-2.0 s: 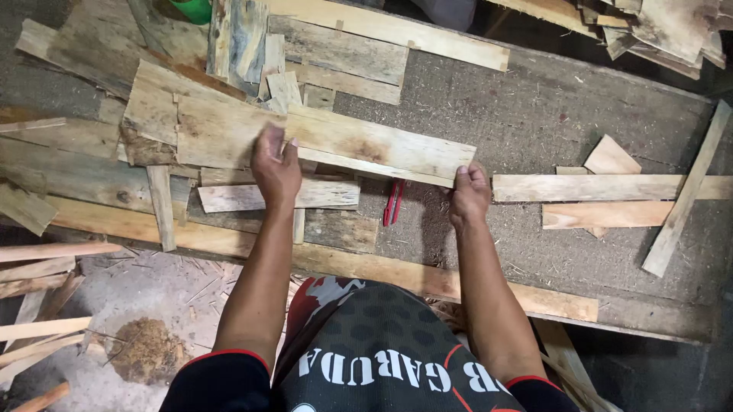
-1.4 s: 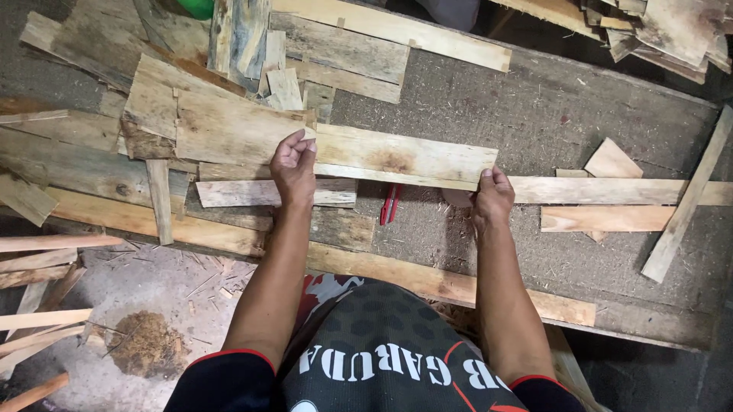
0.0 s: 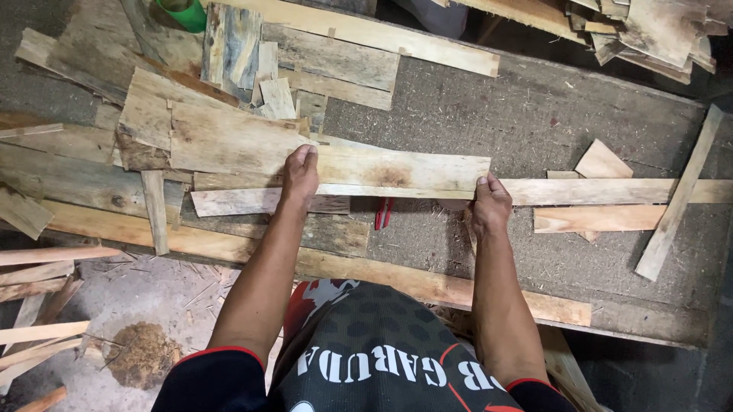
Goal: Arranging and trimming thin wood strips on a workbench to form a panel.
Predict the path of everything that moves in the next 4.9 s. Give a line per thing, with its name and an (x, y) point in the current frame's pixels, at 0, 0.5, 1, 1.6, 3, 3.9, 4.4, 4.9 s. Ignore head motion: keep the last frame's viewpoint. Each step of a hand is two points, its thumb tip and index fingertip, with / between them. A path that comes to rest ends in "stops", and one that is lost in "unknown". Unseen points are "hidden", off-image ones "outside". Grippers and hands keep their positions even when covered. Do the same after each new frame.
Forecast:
pale veneer strip with brown knot: (401, 174) (415, 146) (434, 117) (457, 89) (454, 79) (452, 88) stops
left hand: (313, 147)/(316, 149) (336, 142)/(331, 142) (352, 116)/(351, 118) (382, 89)/(381, 89) (394, 95)/(392, 63) (383, 82)/(381, 57) (384, 89)/(382, 57) (386, 89)/(380, 54)
right hand: (483, 177)/(481, 170) (498, 162)/(495, 156) (500, 143)/(499, 149) (509, 131)/(510, 130) (506, 121)/(503, 124) (505, 121)/(509, 133) (512, 126)/(521, 134) (517, 133)/(522, 132)

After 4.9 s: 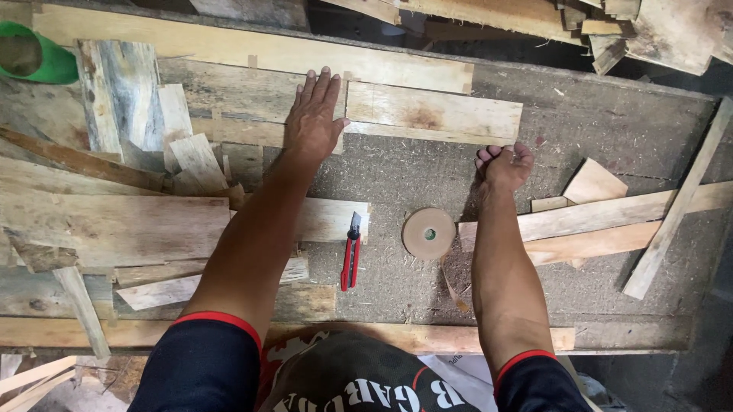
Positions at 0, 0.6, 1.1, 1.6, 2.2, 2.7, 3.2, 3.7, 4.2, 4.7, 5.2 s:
pale veneer strip with brown knot: (433, 114) (434, 114) (435, 114) (429, 123) (557, 98) (445, 123) (438, 117) (435, 120) (424, 140) (418, 131) (447, 143)
left hand: (348, 122)/(334, 74) (346, 119)/(341, 76) (348, 119)/(339, 78) (334, 118)/(337, 77) (331, 118)/(336, 77) (327, 117)/(336, 79) (316, 121)/(349, 88) (327, 114)/(341, 79) (344, 125)/(335, 123) (333, 139)/(325, 110) (361, 154)/(358, 135)
right hand: (509, 146)/(515, 144) (510, 147)/(514, 142) (516, 149)/(527, 142) (471, 137)/(478, 99) (496, 173)/(504, 160) (402, 136)/(400, 137) (401, 131)/(400, 132) (402, 135)/(400, 138) (395, 155)/(395, 158) (404, 230)/(446, 193) (411, 224)/(449, 192)

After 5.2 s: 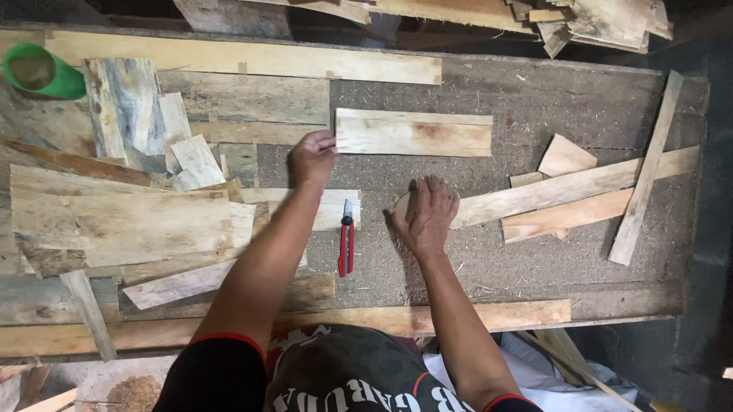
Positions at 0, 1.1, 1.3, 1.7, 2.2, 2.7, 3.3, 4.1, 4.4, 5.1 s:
pale veneer strip with brown knot: (413, 133) (426, 132) (426, 132) (426, 132) (429, 129) (415, 127) (420, 130) (336, 167) (297, 161) (257, 177)
red utility knife: (346, 238) (346, 236) (359, 238) (497, 162) (509, 134) (503, 134) (528, 139) (385, 258) (368, 270) (388, 278)
left hand: (336, 151)/(332, 134) (331, 196)/(332, 178) (323, 168)/(338, 154) (309, 126)/(312, 86) (319, 108)/(315, 75) (334, 138)/(318, 80) (332, 138)/(316, 82) (316, 181)/(307, 162) (272, 164)/(270, 150) (238, 156)/(266, 152)
right hand: (390, 212)/(421, 177) (346, 256)/(359, 238) (362, 253)/(366, 247) (481, 175)/(485, 172) (494, 153)/(507, 147) (484, 146)/(490, 141) (500, 146)/(506, 146) (364, 257)/(368, 258) (349, 276)/(349, 272) (383, 250)/(383, 239)

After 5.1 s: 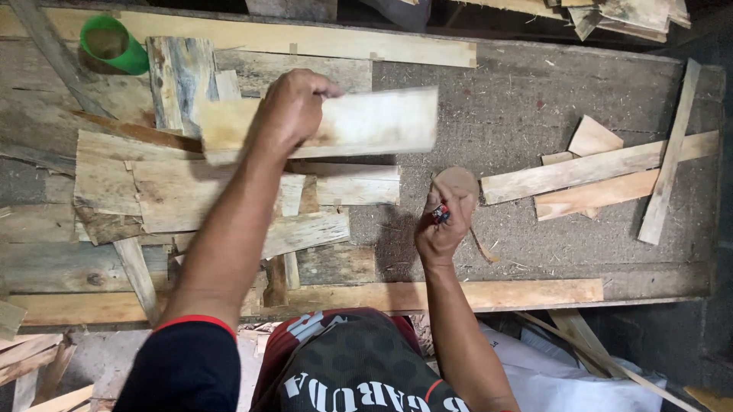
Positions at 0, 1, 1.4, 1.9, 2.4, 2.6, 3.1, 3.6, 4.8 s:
pale veneer strip with brown knot: (321, 124) (348, 134) (346, 132) (344, 132) (342, 133) (343, 133) (440, 130) (574, 165) (622, 174)
red utility knife: (441, 214) (384, 193) (380, 193) (374, 193) (372, 193) (374, 195) (448, 214) (568, 229) (623, 227)
narrow whitish veneer strip: (275, 237) (275, 237) (275, 237) (275, 237) (275, 237) (275, 237) (275, 237) (275, 237) (275, 270)
left hand: (313, 96)/(337, 93) (349, 130)/(346, 93) (350, 129)/(348, 98) (347, 135)/(348, 101) (346, 135)/(346, 100) (344, 133)/(347, 101) (344, 146)/(332, 115) (364, 205)/(355, 173) (335, 246)/(337, 236)
right hand: (433, 194)/(434, 182) (365, 202)/(368, 195) (362, 202)/(372, 192) (355, 205)/(359, 207) (354, 204)/(359, 204) (356, 204)/(364, 197) (428, 211)/(430, 209) (547, 222)/(551, 221) (607, 225)/(605, 225)

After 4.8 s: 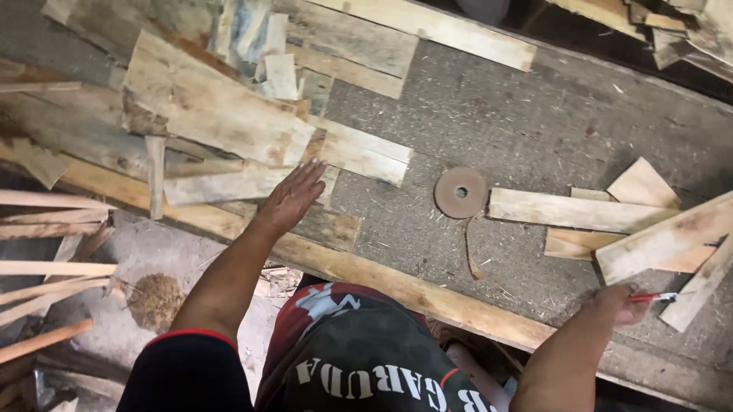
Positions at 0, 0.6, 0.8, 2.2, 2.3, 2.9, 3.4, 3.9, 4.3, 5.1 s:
pale veneer strip with brown knot: (673, 235) (679, 218) stops
red utility knife: (653, 298) (476, 210) (337, 153) (270, 146) (278, 144) (335, 151) (409, 169) (403, 143) stops
short wide stained veneer piece: (238, 118) (241, 106) (241, 106) (226, 134) (246, 131) (319, 168) (390, 109) (387, 100) stops
large tapered veneer sheet: (172, 74) (164, 46) (169, 51) stops
narrow whitish veneer strip: (240, 185) (203, 172) (136, 122) stops
left hand: (313, 192)/(319, 184) (278, 202)/(301, 194) (273, 207)/(286, 180) (161, 148)/(162, 134) (184, 143)/(185, 129) (273, 128)/(287, 129) (351, 44)/(374, 43) (377, 83)/(388, 43) (379, 90)/(394, 51) (376, 92)/(393, 53)
right hand: (634, 289)/(632, 287) (468, 212)/(471, 197) (338, 166)/(336, 158) (255, 156)/(260, 151) (259, 157)/(265, 152) (344, 158)/(340, 139) (387, 172)/(385, 180) (383, 141)/(383, 145) (382, 135)/(379, 140) (382, 137)/(380, 146)

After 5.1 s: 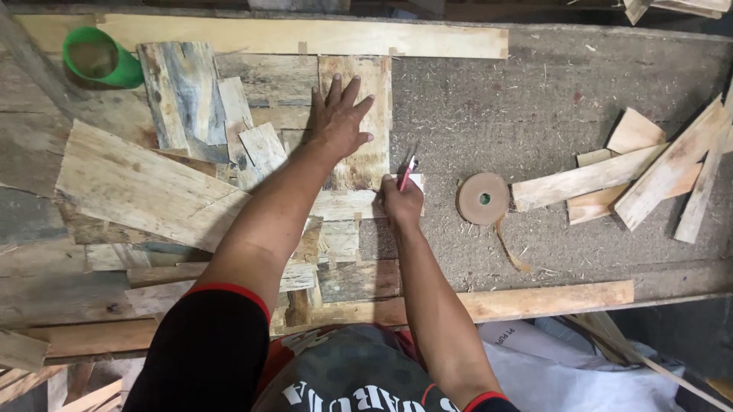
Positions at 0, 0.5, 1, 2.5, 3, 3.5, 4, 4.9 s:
red utility knife: (408, 172) (405, 179) (406, 178) (390, 98) (385, 90) (385, 86) (381, 79) (381, 118)
left hand: (369, 141)/(371, 95) (367, 140)/(368, 101) (369, 139)/(368, 104) (367, 145)/(375, 73) (366, 139)/(374, 67) (367, 117)/(373, 68) (365, 119)/(372, 70) (363, 120)/(370, 60)
right hand: (385, 178)/(387, 186) (386, 188)/(385, 189) (383, 188)/(383, 190) (391, 109)/(394, 91) (384, 103)/(393, 83) (385, 100)/(392, 84) (388, 100)/(388, 76) (393, 143)/(388, 115)

